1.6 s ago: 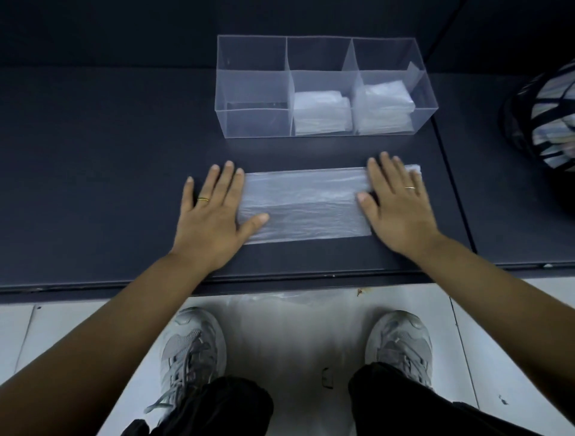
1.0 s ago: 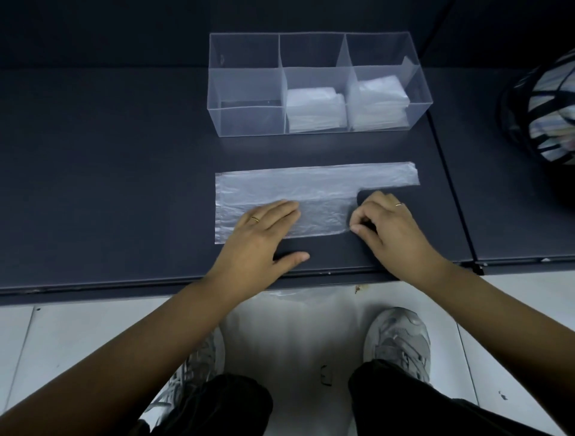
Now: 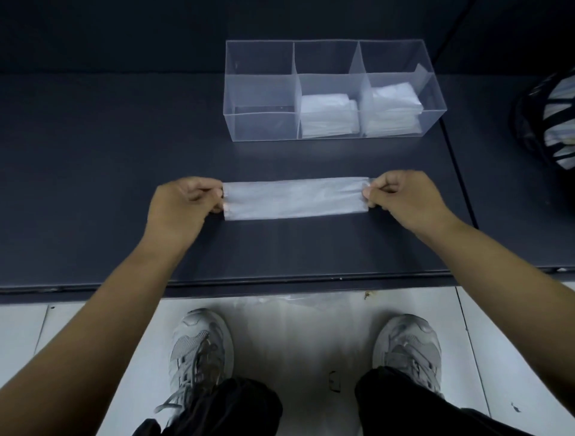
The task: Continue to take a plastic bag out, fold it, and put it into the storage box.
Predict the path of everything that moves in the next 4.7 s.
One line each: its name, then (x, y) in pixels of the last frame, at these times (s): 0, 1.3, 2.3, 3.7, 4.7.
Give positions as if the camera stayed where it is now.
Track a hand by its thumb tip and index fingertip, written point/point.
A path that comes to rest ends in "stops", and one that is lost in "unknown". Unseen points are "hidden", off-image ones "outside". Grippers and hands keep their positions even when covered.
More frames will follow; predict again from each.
translucent plastic bag: (297, 199) (321, 197) (336, 205) (313, 196) (302, 195)
left hand: (217, 190)/(221, 186) (313, 239)/(297, 198) (349, 190)/(366, 196) (312, 208)/(302, 227) (312, 215)/(283, 167)
right hand: (363, 191)/(365, 199) (412, 181)/(414, 180) (404, 156)/(351, 183) (338, 230)/(326, 194) (310, 204)/(324, 201)

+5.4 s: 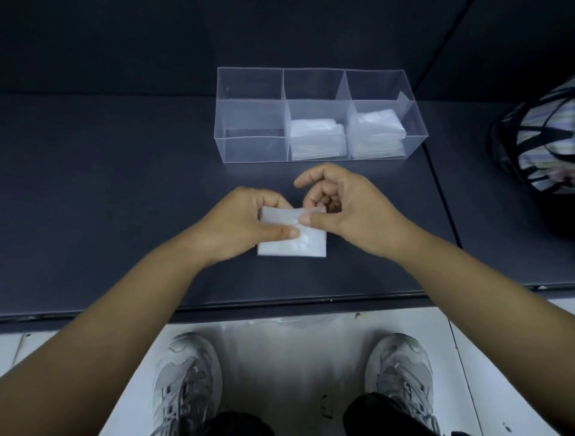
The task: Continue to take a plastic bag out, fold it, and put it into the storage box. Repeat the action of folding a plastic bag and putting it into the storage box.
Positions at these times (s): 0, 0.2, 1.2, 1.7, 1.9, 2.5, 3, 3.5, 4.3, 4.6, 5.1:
translucent plastic bag: (293, 233) (301, 195) (308, 127) (315, 125) stops
translucent plastic bag: hidden hidden hidden hidden (285, 315) (276, 356) (302, 280) (315, 251) (278, 249) (292, 230) (286, 268)
left hand: (304, 234)/(301, 219) (294, 192)/(290, 188) (284, 184)/(269, 132) (255, 275)/(233, 236) (255, 278)/(233, 234) (245, 268)/(236, 236) (336, 300)/(338, 249) (246, 197)/(257, 220) (298, 163)/(306, 165) (230, 147)/(241, 159) (206, 202)/(211, 209)
right hand: (299, 221)/(296, 193) (317, 189)/(326, 191) (314, 112)/(328, 129) (292, 376)/(294, 363) (317, 356)/(328, 338) (299, 380)/(325, 396) (379, 190)/(334, 218) (403, 213)/(408, 229) (329, 235)/(326, 209) (388, 185)/(392, 196) (362, 189)/(362, 197)

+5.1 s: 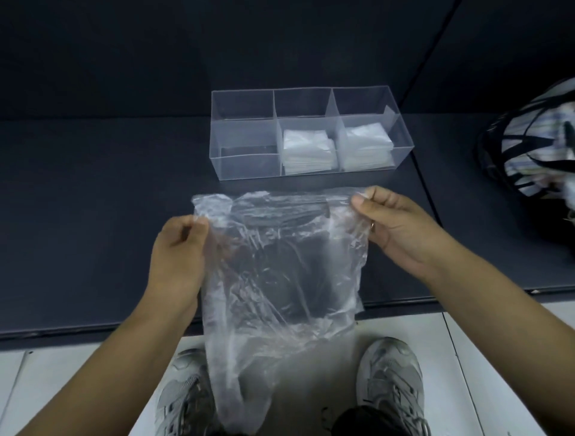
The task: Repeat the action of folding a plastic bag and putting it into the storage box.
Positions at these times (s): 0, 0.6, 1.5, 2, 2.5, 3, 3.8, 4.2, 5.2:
translucent plastic bag: (280, 279) (273, 272) (243, 266) (249, 254) (274, 246) (276, 250) (281, 252) (285, 257) (277, 256)
left hand: (202, 217)/(207, 223) (251, 179)/(256, 187) (211, 183)/(214, 189) (189, 182)/(194, 188) (202, 189)/(208, 194) (192, 277)/(197, 284) (216, 304)/(205, 291) (209, 292)/(190, 268) (250, 256)/(230, 216)
right hand: (349, 201)/(350, 208) (369, 189)/(355, 195) (327, 225)/(319, 161) (355, 220)/(361, 218) (394, 176)/(400, 165) (394, 258)/(394, 287) (418, 269)/(418, 263) (410, 270)/(419, 243) (268, 227)/(274, 193)

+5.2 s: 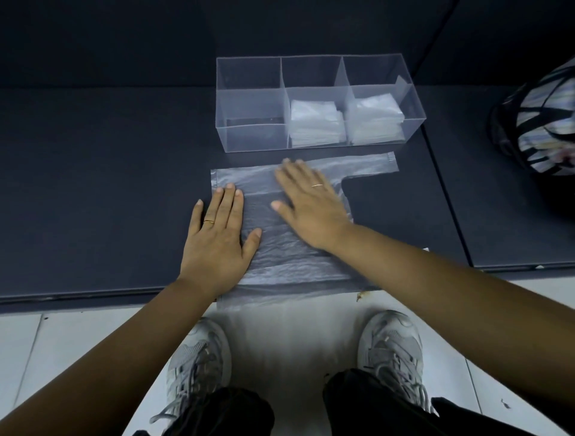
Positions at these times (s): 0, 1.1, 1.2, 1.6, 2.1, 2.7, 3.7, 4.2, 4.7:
translucent plastic bag: (283, 229) (274, 224) (270, 219) (275, 206) (279, 200) (267, 204) (260, 213) (251, 214) (287, 224)
left hand: (257, 227)/(236, 188) (227, 285)/(245, 270) (214, 275)/(235, 282) (201, 192)/(202, 210) (214, 177)/(211, 166) (289, 237)/(269, 196) (249, 226)/(222, 189) (276, 263)/(263, 226) (284, 254)/(289, 240)
right hand: (274, 200)/(280, 166) (369, 264)/(370, 268) (385, 252)/(388, 258) (379, 171)/(380, 180) (370, 168)/(386, 180) (273, 208)/(271, 175) (320, 194)/(330, 158) (312, 234)/(315, 233) (312, 286)/(309, 228)

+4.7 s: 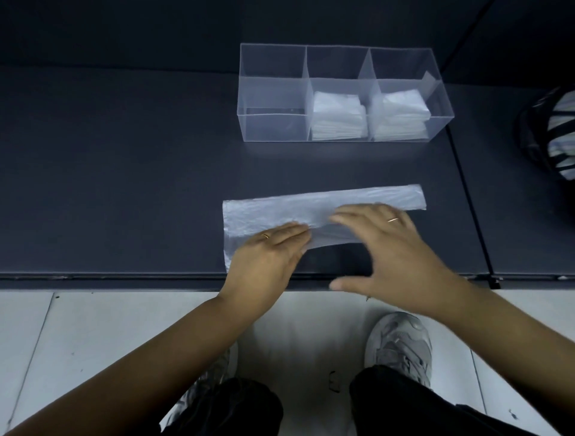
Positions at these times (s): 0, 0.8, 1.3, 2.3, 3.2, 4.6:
translucent plastic bag: (305, 218) (293, 214) (304, 212) (314, 209) (316, 204) (312, 208)
left hand: (300, 248)/(305, 234) (206, 201)/(202, 190) (304, 254)/(284, 212) (297, 239)/(290, 203) (322, 185)/(341, 188) (312, 219)/(304, 236)
right hand: (329, 282)/(328, 223) (348, 197)/(353, 207) (324, 205)/(318, 183) (407, 215)/(414, 215) (340, 217)/(333, 224) (328, 236)/(324, 227)

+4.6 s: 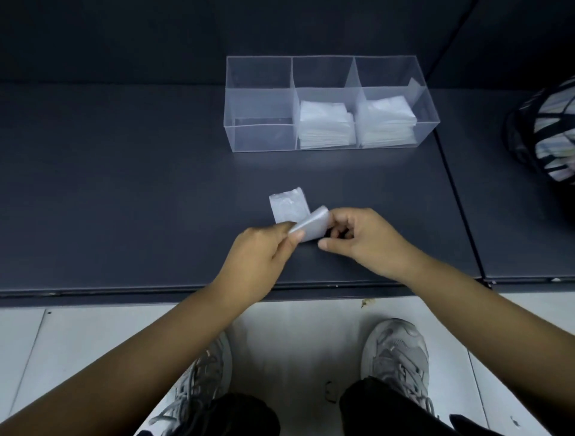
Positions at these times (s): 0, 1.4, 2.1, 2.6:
translucent plastic bag: (300, 217) (295, 215) (313, 214) (325, 116)
left hand: (300, 228)/(293, 245) (301, 231)/(275, 188) (314, 209)/(310, 207) (295, 160)/(281, 114)
right hand: (317, 244)/(312, 236) (300, 222)/(311, 225) (323, 202)/(322, 193) (344, 110)/(348, 113)

